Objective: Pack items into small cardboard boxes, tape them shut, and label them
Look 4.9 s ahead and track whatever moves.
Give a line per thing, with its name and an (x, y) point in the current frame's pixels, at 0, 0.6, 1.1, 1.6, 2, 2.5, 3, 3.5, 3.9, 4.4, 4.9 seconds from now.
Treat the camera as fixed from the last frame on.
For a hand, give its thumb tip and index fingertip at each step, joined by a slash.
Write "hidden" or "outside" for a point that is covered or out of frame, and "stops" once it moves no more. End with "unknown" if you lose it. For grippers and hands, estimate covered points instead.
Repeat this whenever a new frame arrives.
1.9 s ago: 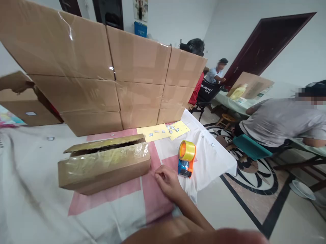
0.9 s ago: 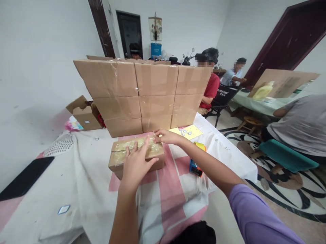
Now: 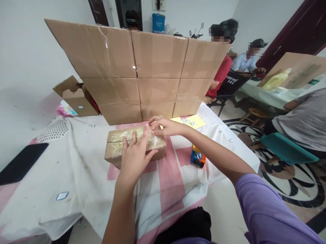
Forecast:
small blue-edged label sticker: hidden hidden hidden hidden (192, 123) (195, 123) (162, 149) stops
left hand: (155, 148)/(147, 125) (153, 150)/(156, 139) (152, 149)/(156, 138) (152, 150)/(155, 140) (153, 151)/(156, 139) (152, 152)/(154, 142) (145, 159)/(152, 152) stops
right hand: (152, 135)/(154, 136) (152, 131)/(155, 130) (181, 116)/(180, 115) (193, 124)/(193, 123) (195, 122)/(193, 122) (196, 121)/(195, 122) (164, 151)/(163, 151) stops

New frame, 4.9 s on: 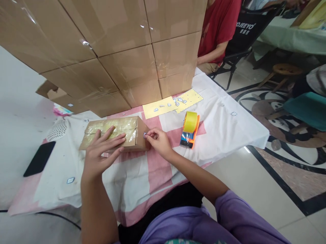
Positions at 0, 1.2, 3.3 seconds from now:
small cardboard box: (115, 134) (116, 135) (222, 65)
left hand: (122, 147)/(126, 141) (124, 144)/(126, 139) (107, 154)/(111, 152)
right hand: (145, 135)/(148, 136) (145, 136)/(144, 133) (214, 80)/(253, 60)

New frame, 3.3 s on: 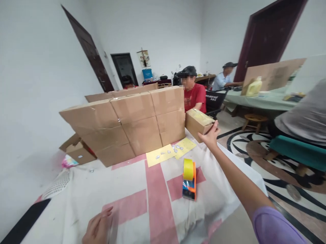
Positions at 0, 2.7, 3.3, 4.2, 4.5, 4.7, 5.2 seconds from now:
small cardboard box: (78, 150) hidden (113, 191) (113, 190) (111, 191) (111, 192) (112, 196)
teal, white and pink packet: (69, 162) hidden (34, 161) (119, 189) (117, 192) (115, 194) (115, 194)

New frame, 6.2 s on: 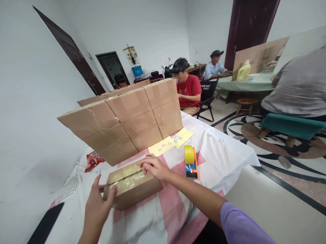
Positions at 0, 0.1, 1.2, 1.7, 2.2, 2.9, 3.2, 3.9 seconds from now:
orange and blue tape dispenser with yellow roll: (191, 161) (191, 161) (175, 184) (179, 181) (224, 204) (175, 166) stops
strip of clear tape: hidden hidden hidden (179, 218) (135, 225) (113, 242) (136, 235) (103, 200)
left hand: (114, 183)/(100, 173) (118, 184)/(110, 172) (175, 201)/(180, 204) (180, 219)/(186, 235) (134, 232)/(140, 234) outside/(109, 227) outside/(138, 215) (107, 226)/(95, 210)
right hand: (142, 162)/(136, 162) (143, 163)/(138, 165) (180, 188)/(177, 194) (190, 167)/(184, 174) (238, 190)/(211, 194) (174, 161)/(180, 148) outside (101, 184)/(102, 179)

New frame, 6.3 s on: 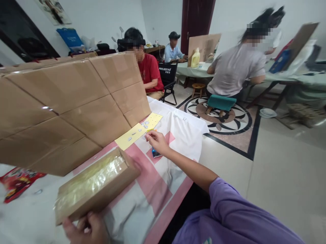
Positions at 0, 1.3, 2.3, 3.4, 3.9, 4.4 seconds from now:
small cardboard box: hidden (106, 170) (109, 171) (103, 177) (102, 178) (93, 189)
small blue-edged label sticker: (147, 137) (127, 162) (124, 164) (125, 162) (125, 163) (123, 166)
right hand: (145, 135)/(147, 138) (136, 164)/(127, 164) (133, 165)/(125, 161) (136, 166)/(126, 158) (136, 166)/(127, 158) (130, 177)/(123, 160)

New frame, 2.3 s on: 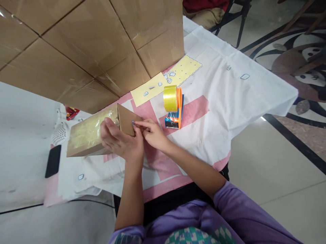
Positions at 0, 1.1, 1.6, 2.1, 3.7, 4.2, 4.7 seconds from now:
small cardboard box: (102, 132) (95, 137) (91, 140) (89, 144) (205, 12) (204, 17) (204, 17)
small blue-edged label sticker: (133, 124) (134, 123) (132, 123) (130, 126) hidden (210, 33) (210, 33)
left hand: (137, 126)/(105, 117) (138, 132)/(113, 118) (135, 136)/(104, 121) (130, 136)/(104, 125) (97, 162)/(93, 159) (53, 86)/(44, 78) outside
right hand: (140, 129)/(131, 123) (143, 131)/(133, 119) (143, 131)/(133, 120) (134, 141)/(129, 121) (193, 41)/(233, 2) unknown

